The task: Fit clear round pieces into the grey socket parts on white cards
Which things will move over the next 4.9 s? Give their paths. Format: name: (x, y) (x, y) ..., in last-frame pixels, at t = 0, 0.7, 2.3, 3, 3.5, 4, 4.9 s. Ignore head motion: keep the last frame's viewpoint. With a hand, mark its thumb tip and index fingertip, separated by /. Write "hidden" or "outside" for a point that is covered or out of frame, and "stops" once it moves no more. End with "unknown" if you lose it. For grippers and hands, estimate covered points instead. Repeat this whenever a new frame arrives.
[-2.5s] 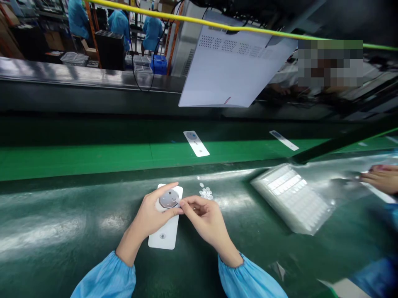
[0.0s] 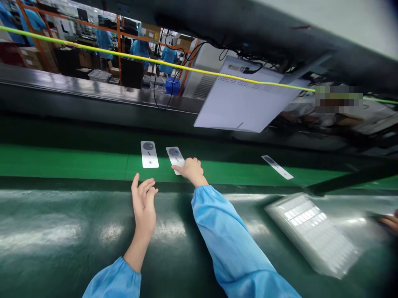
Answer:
white card with grey round socket: (176, 159) (173, 225) (181, 222) (185, 224) (196, 243) (194, 238) (193, 234)
small clear round piece: hidden hidden hidden (230, 232) (206, 229) (199, 225) (195, 215)
left hand: (151, 186)/(138, 175) (181, 203)/(170, 190) (187, 206)/(171, 186) (185, 208)/(170, 181) (203, 234)/(210, 229) (199, 231)/(202, 224) (200, 231)/(185, 193)
right hand: (173, 166)/(182, 164) (190, 209)/(182, 203) outside (233, 231)/(230, 238) (203, 230)/(206, 242) (201, 227)/(197, 232) (199, 215)/(197, 223)

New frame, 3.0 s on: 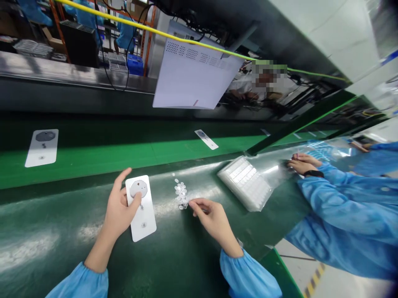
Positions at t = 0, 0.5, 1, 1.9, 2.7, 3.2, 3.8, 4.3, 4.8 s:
white card with grey round socket: (141, 209) (148, 224) (147, 220) (145, 217) (143, 217) (105, 152) stops
white card with grey round socket: (206, 139) (206, 139) (206, 139) (206, 139) (206, 139) (206, 139) (147, 164) (130, 215) (129, 216)
small clear round piece: (188, 203) (164, 207) (158, 205) (154, 197) (154, 196) hidden hidden hidden hidden
left hand: (144, 192)/(129, 170) (162, 212)/(167, 206) (159, 210)/(161, 203) (160, 209)/(146, 178) (152, 196)/(138, 176) (121, 181)/(95, 168) (136, 184)/(128, 171) (144, 194)/(144, 185) (146, 196)/(148, 185)
right hand: (189, 202)/(189, 207) (161, 209)/(165, 218) (157, 207)/(157, 212) (157, 196)/(157, 203) (154, 193)/(153, 198) (148, 146)/(153, 155) (155, 174)/(157, 176) (154, 197)/(144, 193) (151, 194)/(145, 194)

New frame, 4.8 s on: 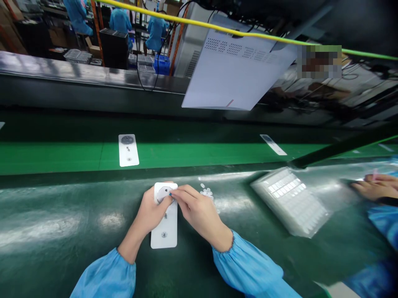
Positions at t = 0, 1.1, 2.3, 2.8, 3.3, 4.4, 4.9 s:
white card with grey round socket: (165, 215) (183, 217) (189, 218) (189, 218) (187, 217) (202, 230) (194, 231)
small clear round piece: hidden hidden (233, 251) outside hidden (194, 216) (187, 213)
left hand: (172, 196)/(173, 185) (168, 188)/(168, 182) (169, 187)/(169, 183) (164, 186)/(166, 180) (167, 187)/(166, 178) (194, 218)/(196, 214) (194, 223)/(192, 199)
right hand: (176, 195)/(169, 194) outside (237, 274)/(232, 253) outside outside (197, 218)/(193, 223) (190, 214)/(188, 220)

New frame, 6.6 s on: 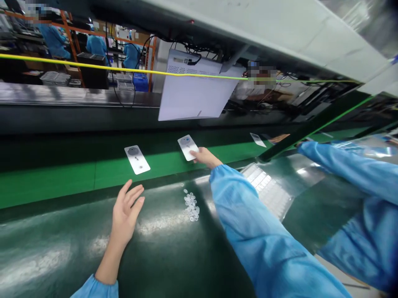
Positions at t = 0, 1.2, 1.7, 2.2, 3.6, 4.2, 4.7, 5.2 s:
white card with grey round socket: hidden (158, 235) (156, 235) (149, 232) (162, 238) stops
left hand: (143, 196)/(131, 181) (158, 210)/(163, 210) (156, 206)/(161, 207) (158, 205)/(155, 198) (176, 221)/(177, 217) (175, 226)/(161, 193) (169, 218)/(151, 189) (169, 218)/(149, 189)

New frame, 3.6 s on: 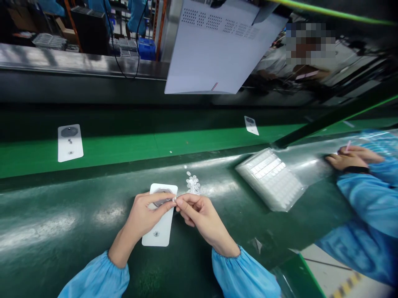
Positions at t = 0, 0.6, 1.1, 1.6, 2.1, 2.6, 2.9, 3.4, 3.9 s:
white card with grey round socket: (159, 215) (158, 216) (159, 216) (159, 218) (152, 205) (162, 114) stops
white card with grey round socket: (251, 126) (251, 126) (251, 126) (251, 126) (251, 126) (232, 116) (218, 132) (157, 202) (142, 220)
small clear round piece: (175, 200) (169, 198) (169, 197) (167, 198) hidden hidden hidden hidden hidden
left hand: (174, 202)/(176, 198) (173, 207)/(160, 173) (167, 198)/(150, 169) (167, 198)/(148, 169) (156, 181)/(133, 166) (148, 178)/(137, 164) (151, 179)/(138, 165) (160, 187)/(145, 169) (160, 191)/(162, 197)
right hand: (177, 199)/(176, 209) (171, 199)/(170, 204) (169, 197)/(169, 204) (167, 197)/(173, 205) (163, 203)/(162, 209) (216, 116)/(220, 118) unknown

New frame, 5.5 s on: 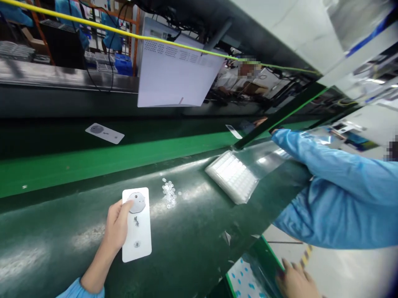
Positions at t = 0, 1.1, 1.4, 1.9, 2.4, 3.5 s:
white card with grey round socket: (136, 223) (135, 226) (138, 223) (157, 224) (160, 229) (151, 233)
small clear round piece: (180, 194) (179, 200) (187, 247) (204, 291) (188, 242) (160, 216)
left hand: (136, 199)/(140, 208) (136, 199)/(141, 207) (136, 200)/(140, 205) (137, 200)/(140, 199) (151, 211)/(153, 202) (163, 226)/(156, 196)
right hand: (264, 260)/(271, 263) (183, 202)/(180, 207) (197, 258)/(184, 250) outside/(197, 294) (186, 240)/(182, 246) (161, 215)/(161, 221)

